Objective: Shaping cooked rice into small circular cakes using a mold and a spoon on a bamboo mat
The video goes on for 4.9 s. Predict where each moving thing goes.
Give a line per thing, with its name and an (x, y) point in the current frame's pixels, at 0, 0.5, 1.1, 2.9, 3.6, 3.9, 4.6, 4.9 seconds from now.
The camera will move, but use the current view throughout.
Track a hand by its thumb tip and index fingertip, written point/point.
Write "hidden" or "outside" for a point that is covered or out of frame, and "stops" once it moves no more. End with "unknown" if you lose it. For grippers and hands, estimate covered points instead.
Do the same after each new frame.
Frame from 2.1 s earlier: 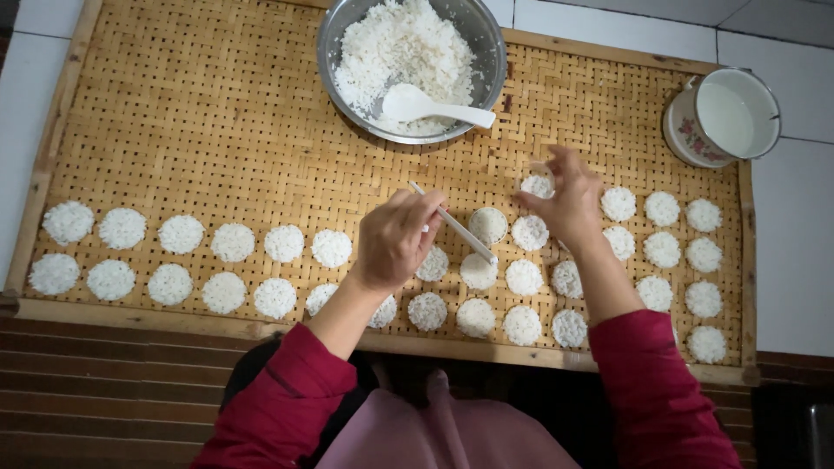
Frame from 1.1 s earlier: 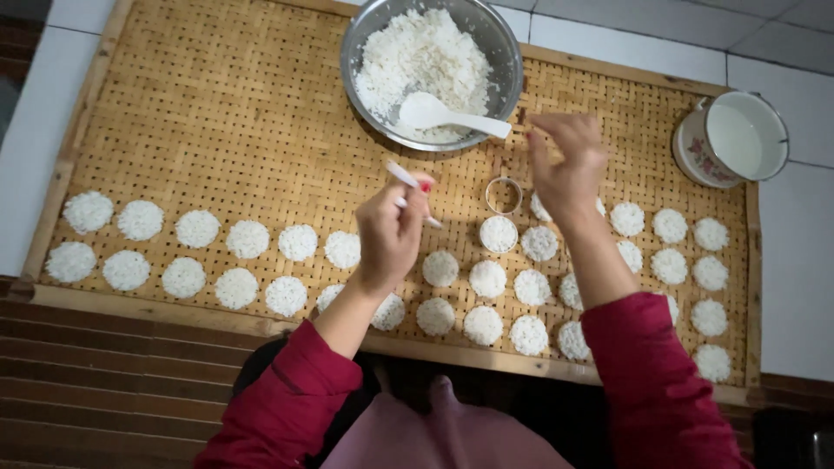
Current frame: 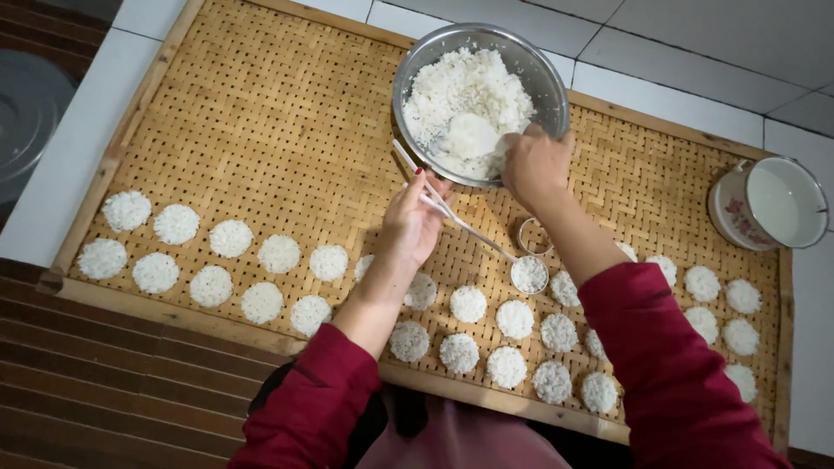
white plastic rice spoon: (485, 138) (473, 149) (465, 136) (598, 227) (588, 237) (582, 232) stops
white chopstick: (422, 179) (419, 180) (416, 179) hidden hidden hidden (419, 176) (405, 181)
white chopstick: (467, 228) (467, 225) (464, 226) hidden hidden hidden (472, 260) (461, 254)
right hand: (517, 155)/(509, 152) (502, 161)/(492, 149) (490, 150)/(482, 146) (643, 258)/(637, 254) (623, 260)/(615, 249) (622, 266)/(609, 249) (611, 259)/(602, 249) (610, 258)/(603, 248)

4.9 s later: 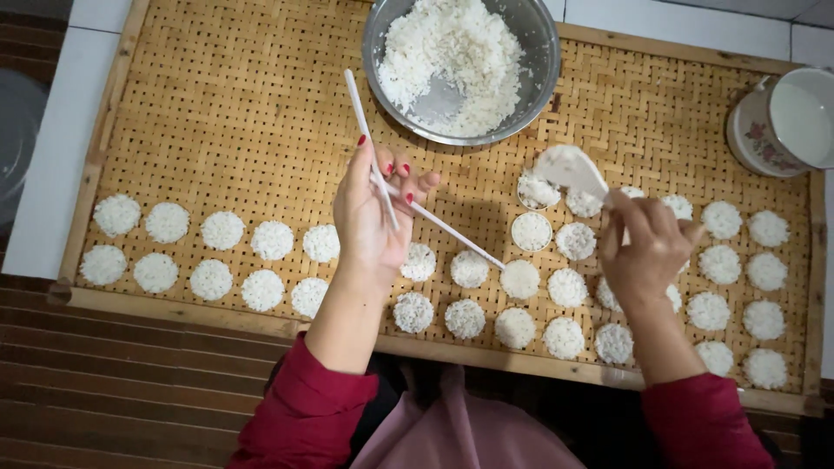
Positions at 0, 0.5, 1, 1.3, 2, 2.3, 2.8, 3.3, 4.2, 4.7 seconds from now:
white plastic rice spoon: (582, 176) (462, 98) stops
white chopstick: (371, 151) (430, 157) (536, 189) (643, 193) (570, 222) (561, 220) (569, 211) (576, 202) (564, 212) (563, 212)
white chopstick: (444, 227) (432, 272) (462, 256) (452, 210) (521, 179) (513, 185) (486, 178) (484, 183) (482, 186) (483, 191)
left hand: (361, 142)/(382, 169) (429, 151)/(443, 177) (488, 199)/(496, 222) (455, 170)/(469, 165) (532, 180)/(541, 164) (520, 182)/(528, 171) (482, 176)/(493, 172) (474, 176)/(488, 179) stops
right hand: (621, 203)/(614, 193) (500, 103)/(495, 97) (571, 146)/(552, 159) (678, 190)/(656, 197) (573, 231)/(568, 225) (565, 235)/(560, 225) (580, 225)/(571, 217) (585, 208)/(575, 197) (572, 220)/(564, 213) (574, 220)/(566, 216)

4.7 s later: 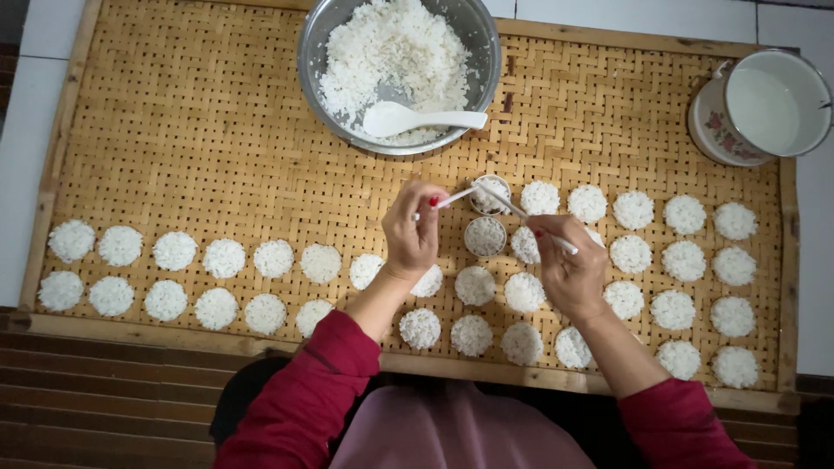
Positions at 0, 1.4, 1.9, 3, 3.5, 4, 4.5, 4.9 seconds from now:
white chopstick: (526, 218) (562, 210) (562, 211) (560, 218) (544, 217) (548, 225) (541, 217) (546, 213)
white chopstick: (443, 203) (488, 232) (480, 226) (432, 219) (432, 221) stops
left hand: (433, 195)/(447, 197) (497, 239)/(499, 227) (488, 230)/(494, 222) (412, 228)/(429, 224) (421, 227)/(436, 224) stops
right hand: (539, 225)/(529, 221) (579, 205)/(563, 210) (580, 208)/(560, 209) (583, 213)/(563, 217) (566, 217)/(548, 218) (569, 221)/(549, 223) (565, 219)/(547, 216) (565, 218)/(550, 214)

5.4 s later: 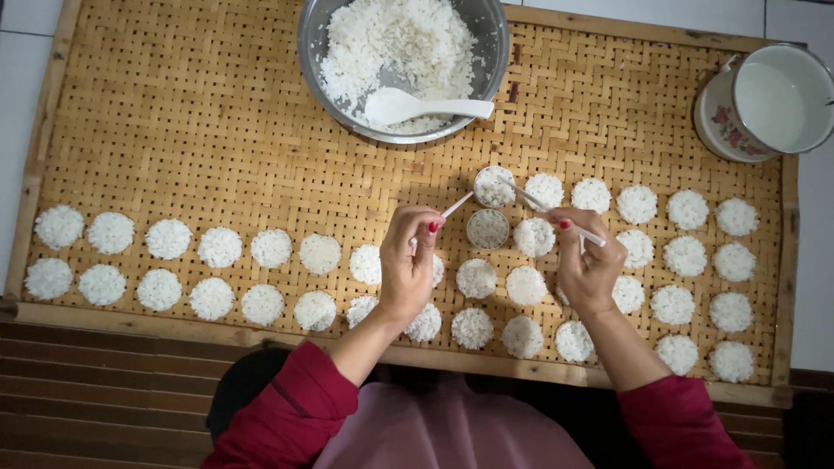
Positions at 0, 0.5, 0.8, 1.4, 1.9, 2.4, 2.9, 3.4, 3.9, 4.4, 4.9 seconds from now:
white chopstick: (554, 214) (526, 221) (535, 218) (535, 221) (547, 224) (554, 226) (543, 224) (548, 226) (550, 214) (544, 227) (543, 229)
right hand: (563, 216)/(549, 213) (542, 224)/(525, 222) (551, 224)/(536, 222) (546, 226)/(531, 224) (557, 229)/(544, 230) (568, 227)/(552, 229) (555, 230)/(540, 228) (555, 230)/(543, 230) (554, 224)/(545, 219) (553, 231)/(539, 226) (548, 233)/(538, 228)

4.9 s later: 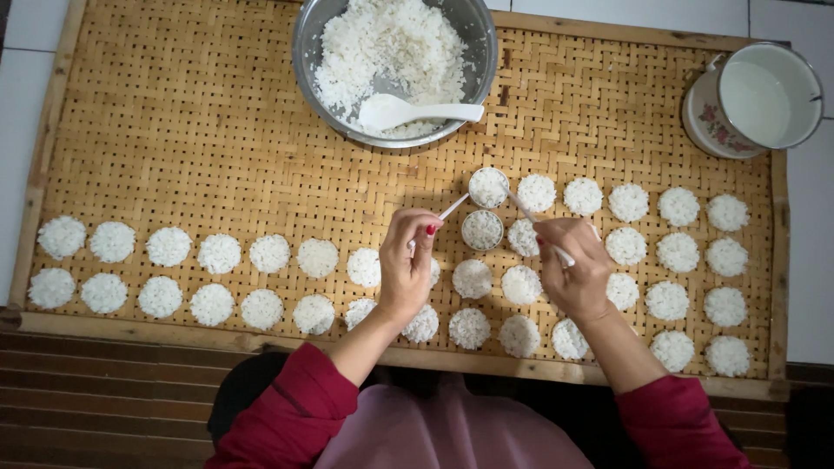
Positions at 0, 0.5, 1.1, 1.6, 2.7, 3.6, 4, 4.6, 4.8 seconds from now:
white chopstick: (540, 228) (535, 221) (528, 235) (543, 232) (524, 228) (519, 216) (530, 215) (526, 215) (523, 215)
right hand: (544, 232)/(534, 227) (542, 233)/(533, 229) (535, 241)/(526, 242) (551, 238)/(538, 240) (532, 236)/(523, 233) (526, 228)/(518, 222) (535, 227)/(528, 220) (532, 227)/(523, 219) (527, 226)/(520, 219)

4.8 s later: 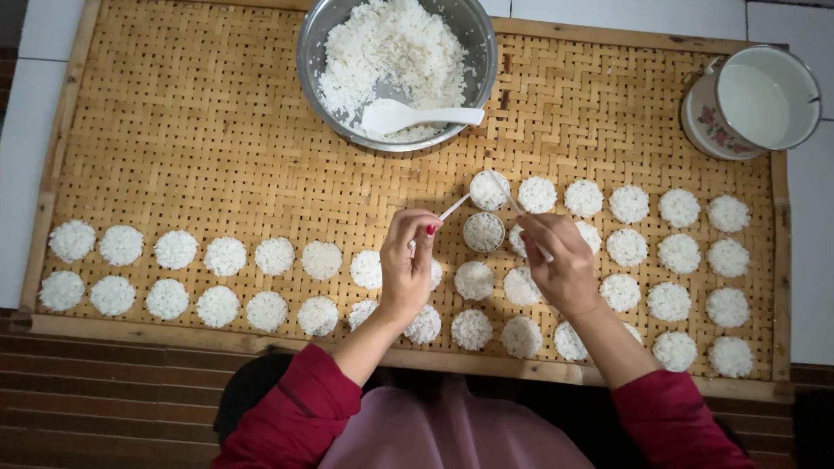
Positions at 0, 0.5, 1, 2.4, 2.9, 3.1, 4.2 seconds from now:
white chopstick: (523, 218) (515, 224) (528, 237) (537, 233) (539, 232) (542, 232) (528, 225)
right hand: (527, 228)/(520, 222) (522, 237)/(514, 231) (536, 246)/(527, 242) (546, 238)/(536, 237) (548, 238)/(536, 238) (547, 237)/(535, 234) (535, 235)/(526, 231)

